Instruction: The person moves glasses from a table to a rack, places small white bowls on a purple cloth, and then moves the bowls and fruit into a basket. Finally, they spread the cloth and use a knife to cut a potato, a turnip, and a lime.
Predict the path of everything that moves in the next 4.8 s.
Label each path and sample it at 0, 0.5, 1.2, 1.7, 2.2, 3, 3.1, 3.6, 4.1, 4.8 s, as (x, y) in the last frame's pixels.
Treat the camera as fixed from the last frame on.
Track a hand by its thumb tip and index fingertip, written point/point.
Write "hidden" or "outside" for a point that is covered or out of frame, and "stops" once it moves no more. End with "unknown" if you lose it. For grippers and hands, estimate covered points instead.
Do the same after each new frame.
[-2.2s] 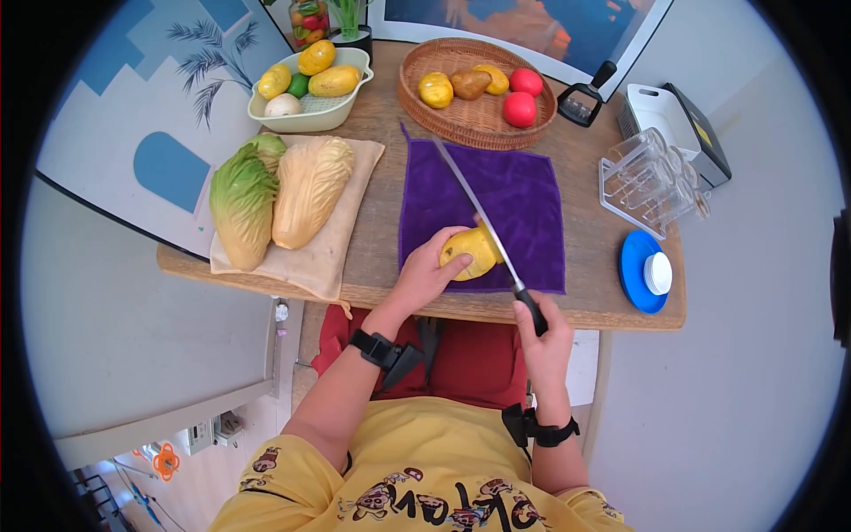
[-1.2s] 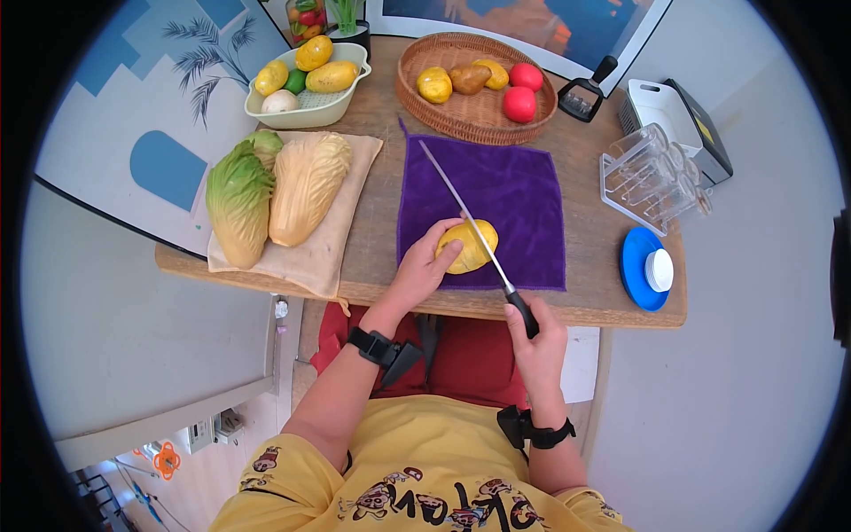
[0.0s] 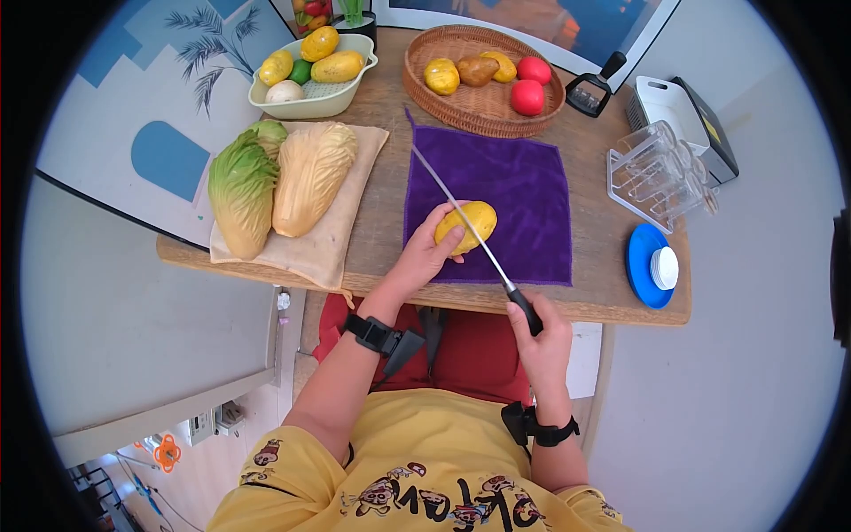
chef's knife with black handle: (479, 239) (501, 225) (483, 245) (495, 240) (496, 237) (493, 239) (493, 240) (493, 237) (496, 236) (479, 243)
left hand: (466, 226)/(469, 206) (470, 234)/(470, 204) (467, 227)/(472, 208) (471, 232)/(473, 209) (474, 235)/(474, 209) stops

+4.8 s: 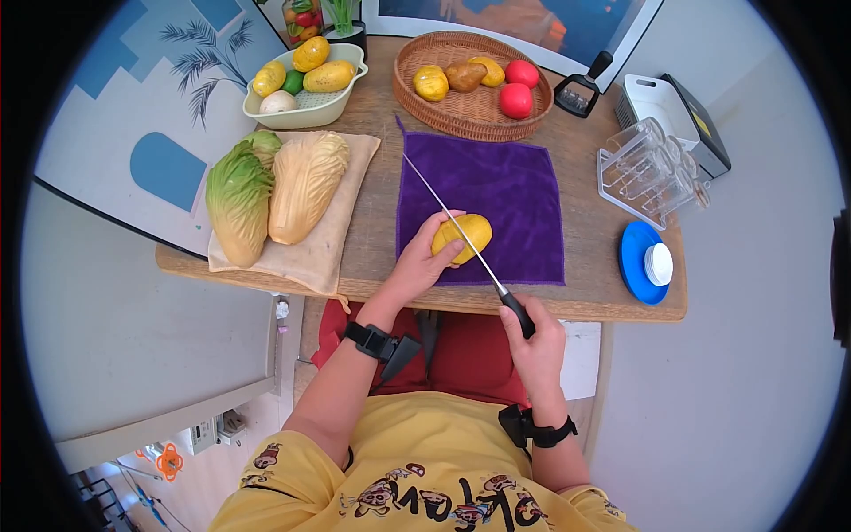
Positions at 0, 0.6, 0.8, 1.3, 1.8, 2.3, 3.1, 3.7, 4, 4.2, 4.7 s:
chef's knife with black handle: (469, 245) (476, 241) (478, 241) (478, 241) (474, 242) (479, 239) (482, 239) (489, 245) (497, 229) (498, 211) (510, 200)
yellow potato with dark spots: (461, 238) (462, 238) (463, 239) (463, 240) (464, 238) (463, 239) (463, 238) (458, 239) (455, 237) (454, 217) (456, 216)
left hand: (464, 240)/(462, 215) (463, 241)/(459, 214) (463, 240)/(460, 215) (465, 242)/(458, 215) (466, 241)/(462, 214) (465, 240)/(461, 214) (460, 237)/(460, 217) (461, 238)/(457, 213) (458, 237)/(454, 214) (456, 220)/(452, 195) (462, 220)/(458, 195)
right hand: (503, 306)/(512, 301) (504, 304)/(513, 301) (505, 306)/(514, 302) (505, 306)/(514, 303) (505, 305)/(514, 302) (508, 306)/(517, 301) (508, 307)/(517, 303) (522, 307)/(529, 303) (531, 293)/(536, 289) (531, 275)/(537, 271) (538, 256)/(545, 256)

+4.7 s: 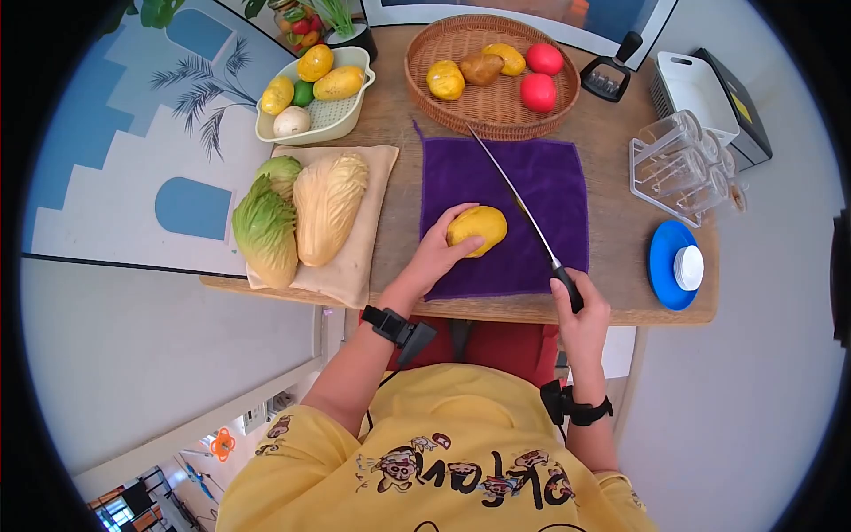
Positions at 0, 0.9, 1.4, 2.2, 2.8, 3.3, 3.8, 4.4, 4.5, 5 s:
chef's knife with black handle: (528, 218) (503, 226) (514, 223) (507, 226) (490, 241) (491, 233) (503, 228) (498, 226) (487, 236) (544, 224)
right hand: (554, 278)/(562, 276) (534, 285)/(545, 279) (540, 286)/(551, 280) (538, 287)/(549, 281) (523, 295)/(536, 287) (525, 289)/(534, 282) (529, 287)/(521, 288) (528, 286)/(539, 281) (524, 291)/(534, 285) (562, 261)/(548, 270)

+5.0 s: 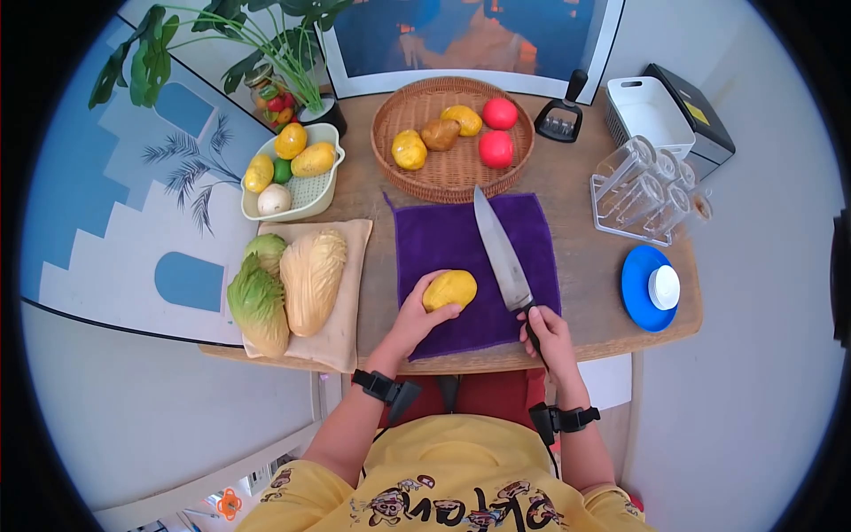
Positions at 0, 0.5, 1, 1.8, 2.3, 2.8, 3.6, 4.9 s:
yellow potato with dark spots: (449, 291) (427, 236) (462, 157) (478, 145) stops
left hand: (460, 306)/(450, 274) (426, 234)/(424, 217) (477, 151)/(456, 144) (337, 233)/(318, 202) (226, 229)/(203, 213) (251, 306)/(233, 315) (258, 315)/(242, 320) (268, 181)/(258, 157)

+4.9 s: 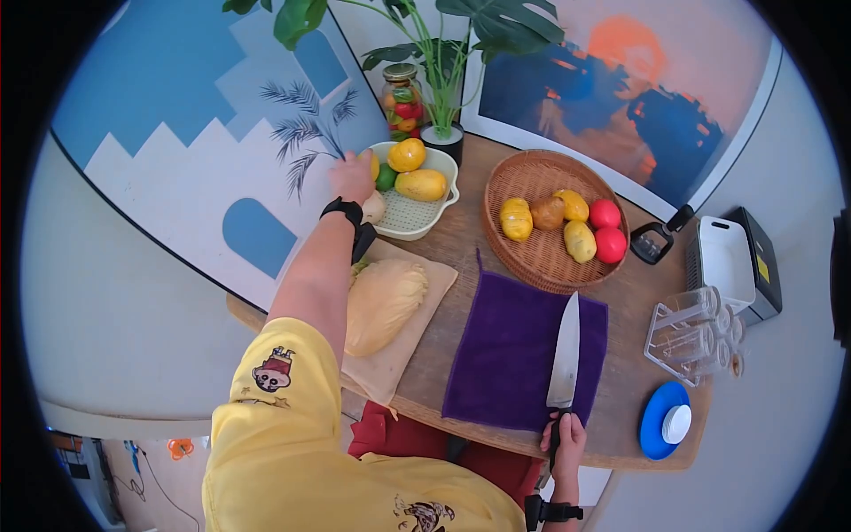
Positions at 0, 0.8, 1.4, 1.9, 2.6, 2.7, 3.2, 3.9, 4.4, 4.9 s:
chef's knife with black handle: (562, 382) (562, 380) (567, 374) (523, 391) (547, 387) (551, 389) (556, 383) (554, 387) (563, 384) (552, 387)
yellow potato: (370, 165) (466, 301) (516, 371) (514, 369) (515, 374) stops
left hand: (368, 182)/(367, 153) (467, 312)/(472, 264) (514, 381)/(520, 344) (512, 381)/(519, 344) (516, 384)/(523, 352) (518, 386)/(525, 353) (520, 381)/(524, 347) (519, 378)/(526, 364) (515, 377)/(521, 356) (515, 373)/(525, 360)
right hand: (567, 413)/(552, 417) (564, 413)/(551, 416) (565, 428)/(564, 424) (536, 447)/(544, 439) (551, 447)/(558, 440) (555, 449)/(560, 444) (555, 443)/(563, 438) (555, 447)/(563, 442) (563, 443)/(571, 438) (552, 449)/(562, 441)

